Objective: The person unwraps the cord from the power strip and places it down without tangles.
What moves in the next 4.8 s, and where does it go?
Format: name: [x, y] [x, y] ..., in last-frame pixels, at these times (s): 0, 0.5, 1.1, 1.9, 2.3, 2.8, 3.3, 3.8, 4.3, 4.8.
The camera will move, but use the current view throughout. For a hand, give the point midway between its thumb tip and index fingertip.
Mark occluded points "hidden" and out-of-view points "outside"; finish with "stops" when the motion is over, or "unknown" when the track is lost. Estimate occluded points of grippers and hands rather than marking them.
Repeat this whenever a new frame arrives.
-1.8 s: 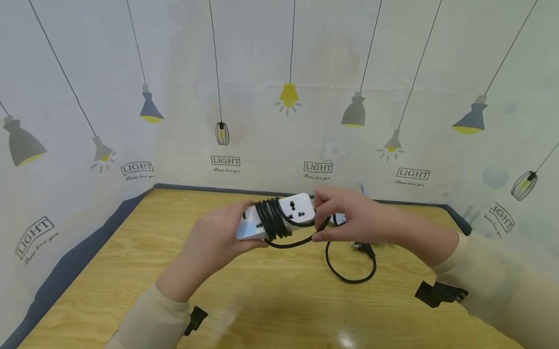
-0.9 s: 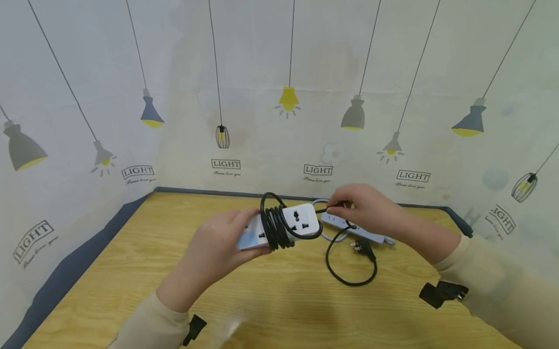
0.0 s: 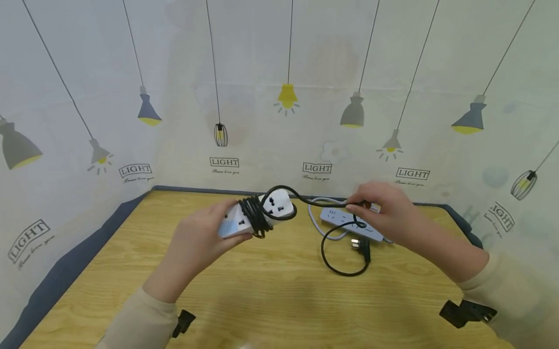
white power strip with black cord: [255, 215] [243, 209] [231, 201] [234, 203] [239, 206] [247, 206] [256, 204] [260, 208] [263, 220] [264, 231]
left hand: [246, 218] [234, 212] [224, 206] [226, 208] [230, 210] [238, 210] [246, 209] [251, 213] [252, 225] [254, 233]
right hand: [344, 209] [343, 227] [342, 237] [312, 257] [301, 251] [286, 242] [270, 235] [265, 220] [281, 217] [293, 205]

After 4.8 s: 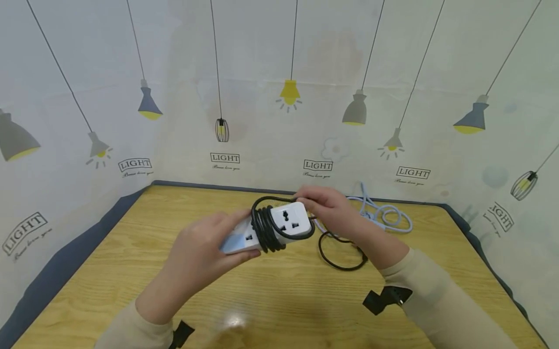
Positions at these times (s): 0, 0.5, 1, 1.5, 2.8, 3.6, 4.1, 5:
white power strip with black cord: [266, 229] [256, 223] [240, 215] [236, 219] [236, 240] [211, 225] [212, 225] [233, 221]
left hand: [256, 231] [246, 225] [231, 219] [229, 224] [232, 239] [207, 228] [209, 228] [229, 224]
right hand: [295, 203] [312, 204] [322, 220] [334, 221] [373, 203] [370, 245] [362, 265] [352, 275]

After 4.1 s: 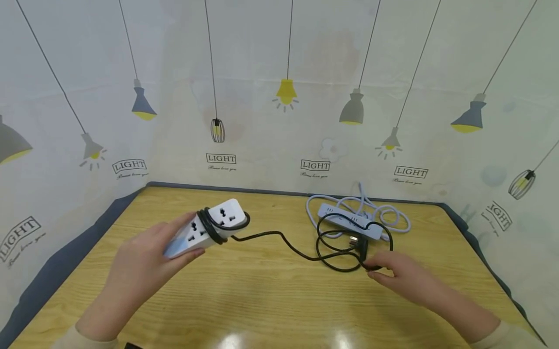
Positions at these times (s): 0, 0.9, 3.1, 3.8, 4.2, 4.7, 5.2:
white power strip with black cord: [207, 227] [229, 223] [254, 234] [256, 239] [251, 236] [244, 230] [239, 227]
left hand: [204, 230] [224, 226] [245, 237] [248, 243] [243, 239] [233, 236] [228, 233]
right hand: [360, 266] [350, 276] [274, 230] [290, 206] [300, 207] [305, 216] [297, 242]

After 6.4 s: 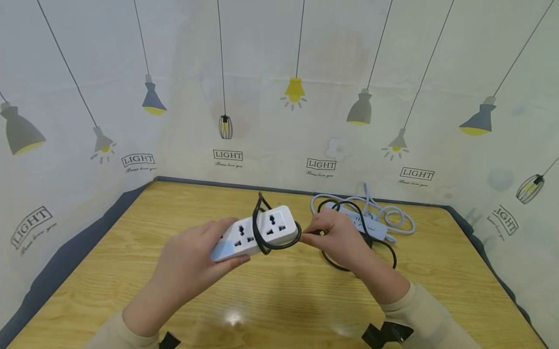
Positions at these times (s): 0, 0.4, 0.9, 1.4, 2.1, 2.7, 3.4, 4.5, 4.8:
white power strip with black cord: [254, 233] [253, 231] [242, 224] [227, 215] [226, 216] [227, 216] [235, 215] [252, 226] [250, 229]
left hand: [245, 237] [243, 236] [232, 230] [219, 223] [219, 224] [219, 223] [226, 223] [242, 232] [234, 231]
right hand: [299, 237] [308, 228] [320, 238] [319, 253] [297, 262] [287, 254] [287, 235] [284, 216] [280, 222]

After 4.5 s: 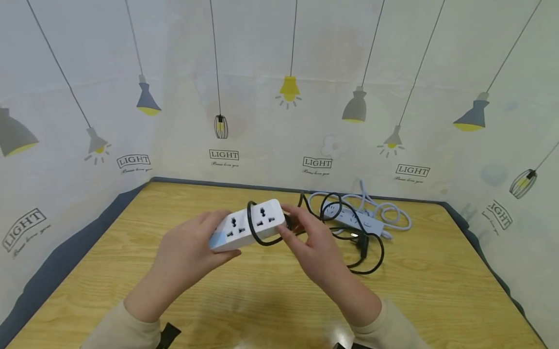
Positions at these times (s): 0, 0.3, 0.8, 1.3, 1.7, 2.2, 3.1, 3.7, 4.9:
white power strip with black cord: [247, 225] [246, 228] [244, 235] [250, 251] [251, 252] [234, 240] [223, 245] [211, 247] [207, 243]
left hand: [237, 231] [230, 231] [243, 239] [252, 250] [253, 252] [237, 241] [226, 246] [215, 246] [211, 241]
right hand: [279, 215] [275, 221] [276, 222] [259, 238] [265, 241] [295, 248] [324, 264] [302, 271] [279, 266]

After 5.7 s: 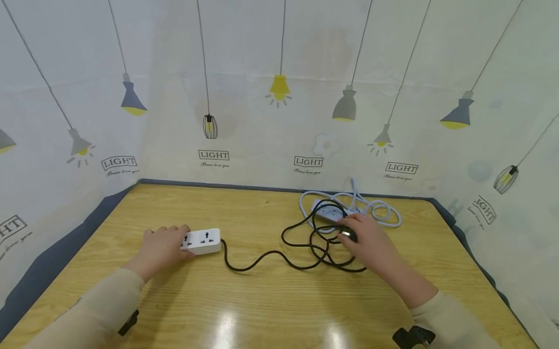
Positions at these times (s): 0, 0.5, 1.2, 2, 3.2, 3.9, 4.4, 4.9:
white power strip with black cord: [194, 242] [193, 239] [195, 235] [192, 236] [187, 230] [185, 223] [183, 214] [181, 208]
left hand: [198, 241] [197, 238] [198, 233] [180, 234] [174, 235] [173, 227] [171, 220] [171, 213]
right hand: [335, 227] [362, 222] [357, 229] [350, 227] [303, 220] [287, 211] [280, 204] [275, 200]

